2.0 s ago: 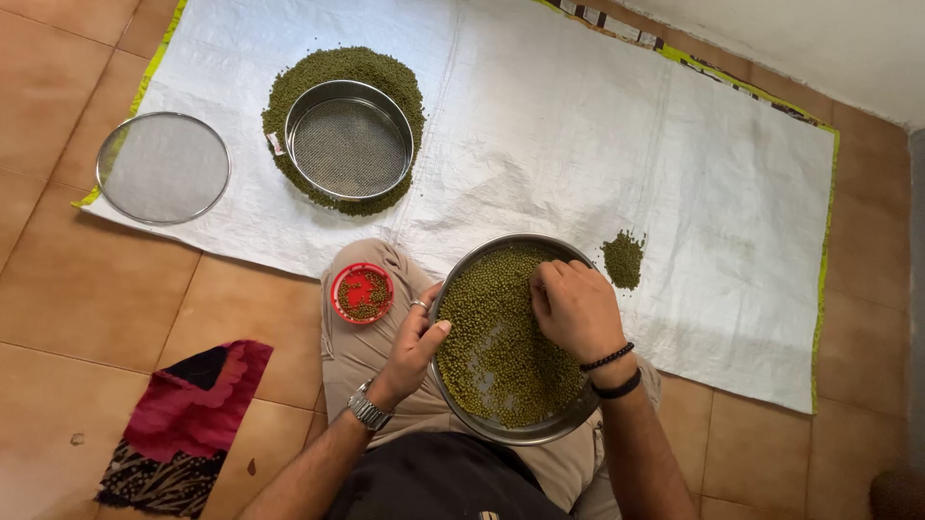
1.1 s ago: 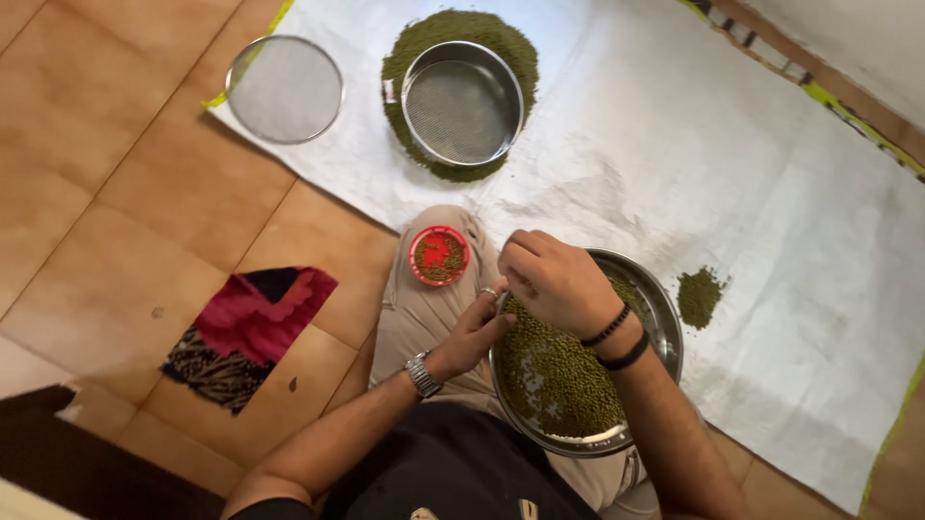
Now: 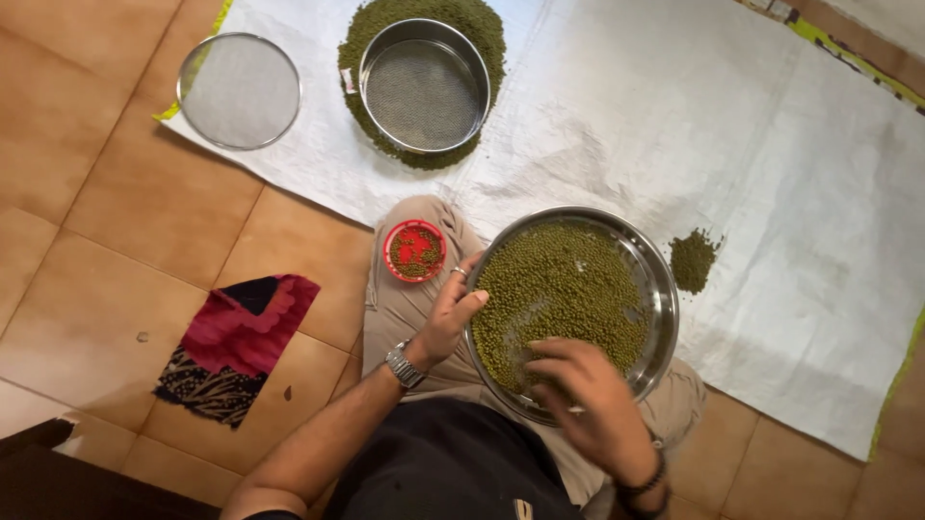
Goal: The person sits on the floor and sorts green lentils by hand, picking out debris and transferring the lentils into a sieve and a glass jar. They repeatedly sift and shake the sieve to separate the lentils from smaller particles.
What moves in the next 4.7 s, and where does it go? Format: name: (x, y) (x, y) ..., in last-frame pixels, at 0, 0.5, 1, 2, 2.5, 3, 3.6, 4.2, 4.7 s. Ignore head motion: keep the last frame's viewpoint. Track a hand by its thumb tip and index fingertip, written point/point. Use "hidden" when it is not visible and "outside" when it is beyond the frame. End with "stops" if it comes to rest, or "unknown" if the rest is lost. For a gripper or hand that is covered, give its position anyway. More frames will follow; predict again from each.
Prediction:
right hand: (539, 389)/(536, 362) (551, 332)/(530, 289) (544, 350)/(582, 288) (561, 373)/(547, 348) (556, 332)/(588, 276) (559, 359)/(550, 327) (508, 374)/(544, 310) (611, 396)/(624, 352) (529, 424)/(498, 381)

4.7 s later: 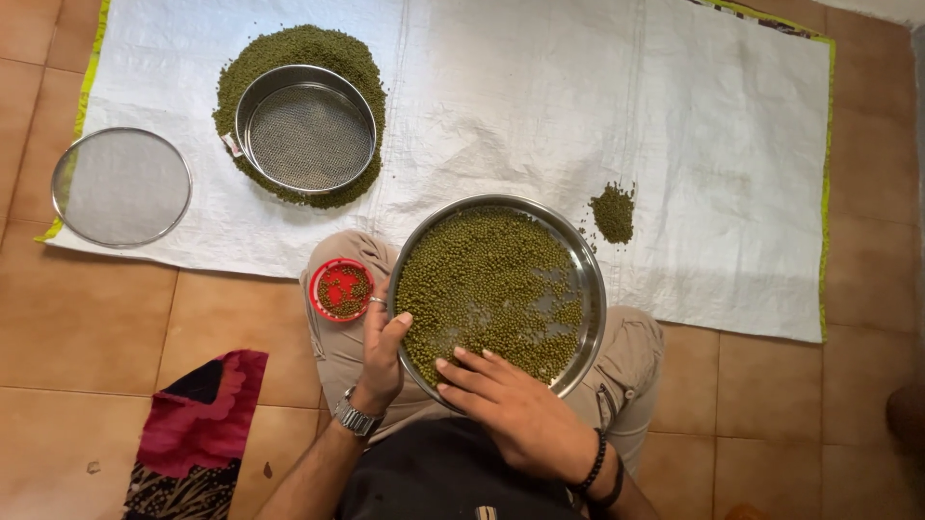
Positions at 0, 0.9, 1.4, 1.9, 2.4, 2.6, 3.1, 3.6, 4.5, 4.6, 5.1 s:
left hand: (405, 317)/(405, 273) (400, 323)/(399, 279) (400, 323)/(397, 275) (402, 323)/(400, 278) (406, 327)/(404, 281) (407, 327)/(405, 282) (404, 323)/(403, 279) (419, 317)/(415, 274) (419, 310)/(422, 265) (407, 293)/(408, 256) (393, 301)/(399, 262)
right hand: (486, 414)/(444, 383) (551, 332)/(541, 305) (522, 377)/(505, 360) (496, 374)/(477, 352) (530, 319)/(534, 311) (525, 311)/(530, 304) (602, 290)/(618, 262) (601, 287)/(586, 256) (606, 307)/(599, 274) (607, 308)/(599, 276) (596, 302)/(610, 266)

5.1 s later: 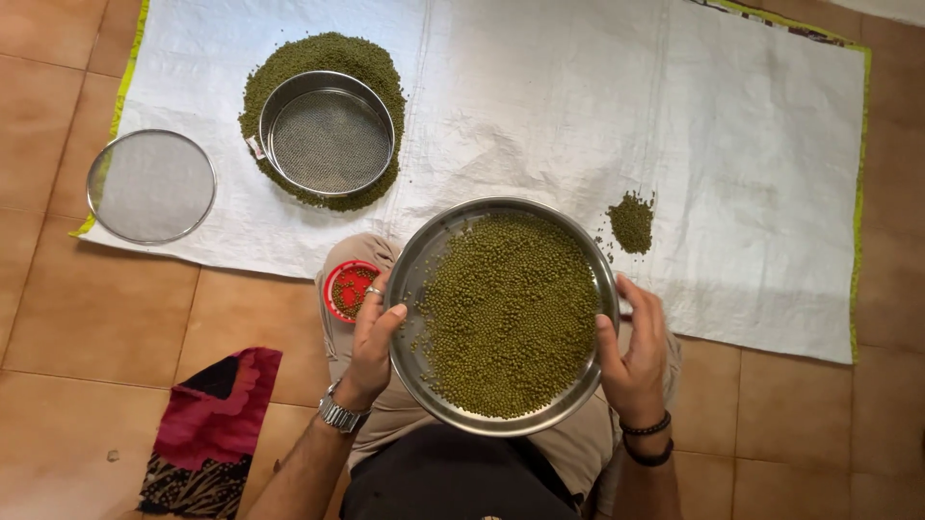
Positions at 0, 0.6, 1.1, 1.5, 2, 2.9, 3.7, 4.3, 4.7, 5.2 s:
round steel plate: (502, 316) (510, 319) (507, 324) (507, 325) (506, 327) (500, 322) (276, 270) (296, 268) (455, 290) (481, 315)
left hand: (398, 308)/(406, 269) (407, 312)/(413, 273) (411, 319)/(414, 279) (410, 320)/(415, 278) (412, 323)/(417, 281) (403, 322)/(405, 279) (175, 342)/(156, 305) (197, 334)/(185, 299) (346, 311)/(341, 269) (371, 298)/(387, 264)
right hand: (603, 314)/(619, 278) (537, 340)/(541, 320) (528, 341)/(525, 328) (522, 344)/(522, 337) (520, 344)/(518, 338) (558, 341)/(566, 340) (422, 358)/(423, 362) (438, 282)/(435, 271) (572, 273)/(549, 221) (586, 314)/(580, 272)

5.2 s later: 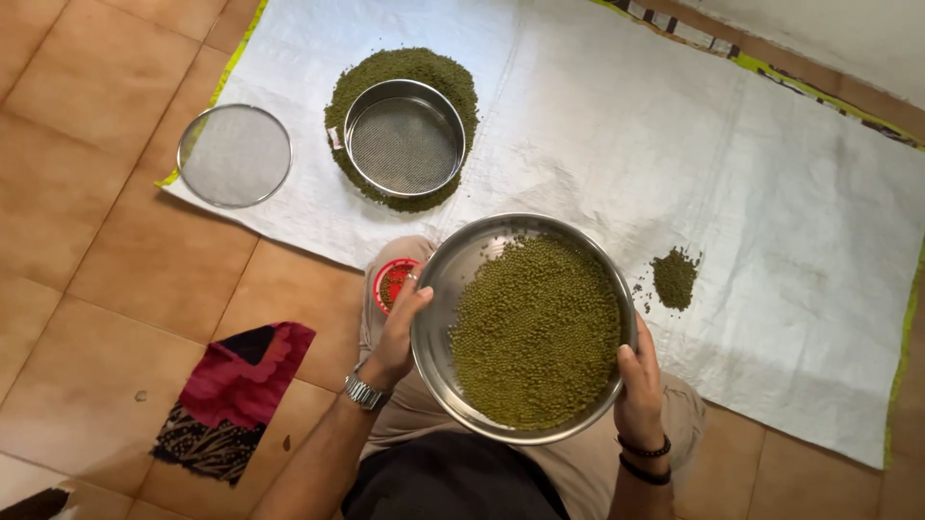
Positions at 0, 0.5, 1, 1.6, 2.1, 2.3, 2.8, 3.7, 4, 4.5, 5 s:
round steel plate: (523, 328) (524, 321) (541, 331) (541, 326) (545, 312) (543, 313) (548, 320) (551, 321) (548, 324) (549, 328) (472, 273)
left hand: (423, 291)/(441, 261) (435, 310)/(447, 285) (457, 325)/(468, 304) (455, 320)/(467, 300) (462, 320)/(472, 303) (457, 320)/(470, 303) (465, 328)/(474, 304) (469, 325)/(480, 303) (469, 325)/(474, 291) (470, 327)/(474, 289) (380, 294)/(371, 253)
right hand: (628, 347)/(627, 306) (617, 347)/(652, 317) (518, 338)/(572, 279) (515, 373)/(511, 327) (513, 374)/(546, 314) (474, 404)/(480, 340) (523, 346)/(517, 313) (501, 308)/(502, 304) (499, 310)/(498, 308) (521, 329)/(524, 322) (605, 375)/(610, 372)

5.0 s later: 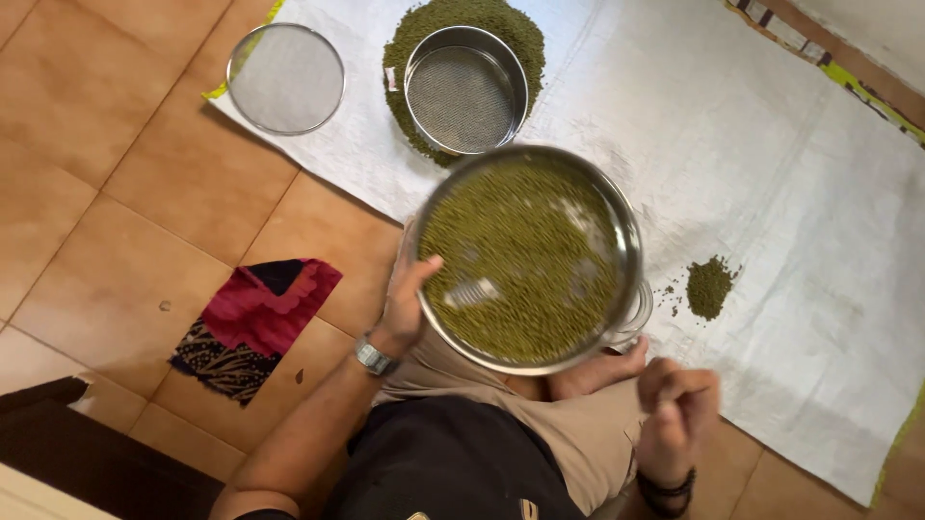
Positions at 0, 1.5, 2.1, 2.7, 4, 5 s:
round steel plate: (528, 259) (602, 295) (606, 289) (627, 265) (671, 225) (691, 245)
left hand: (431, 263)/(426, 219) (527, 246)/(537, 229) (521, 233)/(524, 219) (540, 218)/(564, 217) (568, 211)/(594, 213) (569, 221)/(598, 209)
right hand: (658, 388)/(663, 385) (710, 323)/(702, 292) (692, 321)/(701, 289) (703, 316)/(692, 293) (714, 303)/(713, 268) (729, 312)/(726, 277)

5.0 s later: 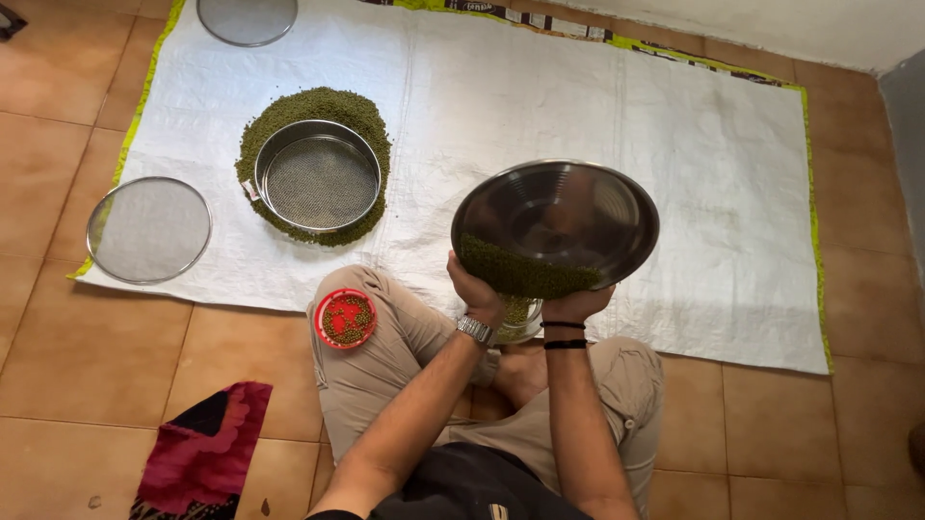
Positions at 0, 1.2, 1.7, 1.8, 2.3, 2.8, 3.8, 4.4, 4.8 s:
round steel plate: (555, 230) (567, 287) (538, 295) (537, 293) (553, 312) (568, 294) (393, 259) (421, 278) (450, 262)
glass jar: (516, 316) (516, 316) (516, 316) (516, 316) (516, 316) (516, 316) (516, 217) (486, 109) (485, 120)
left hand: (448, 253)/(470, 233) (448, 272)/(500, 251) (434, 266)/(475, 266) (434, 267)/(478, 257) (439, 261)/(494, 269) (445, 261)/(496, 255) (297, 288)/(314, 276) (335, 285)/(350, 281) (373, 258)/(379, 259)
right hand: (614, 272)/(598, 243) (609, 283)/(589, 279) (588, 285)/(568, 287) (587, 283)/(562, 286) (570, 322)/(562, 290) (577, 289)/(577, 270) (522, 209)/(529, 212) (489, 101)/(493, 99) (527, 158)/(530, 139)

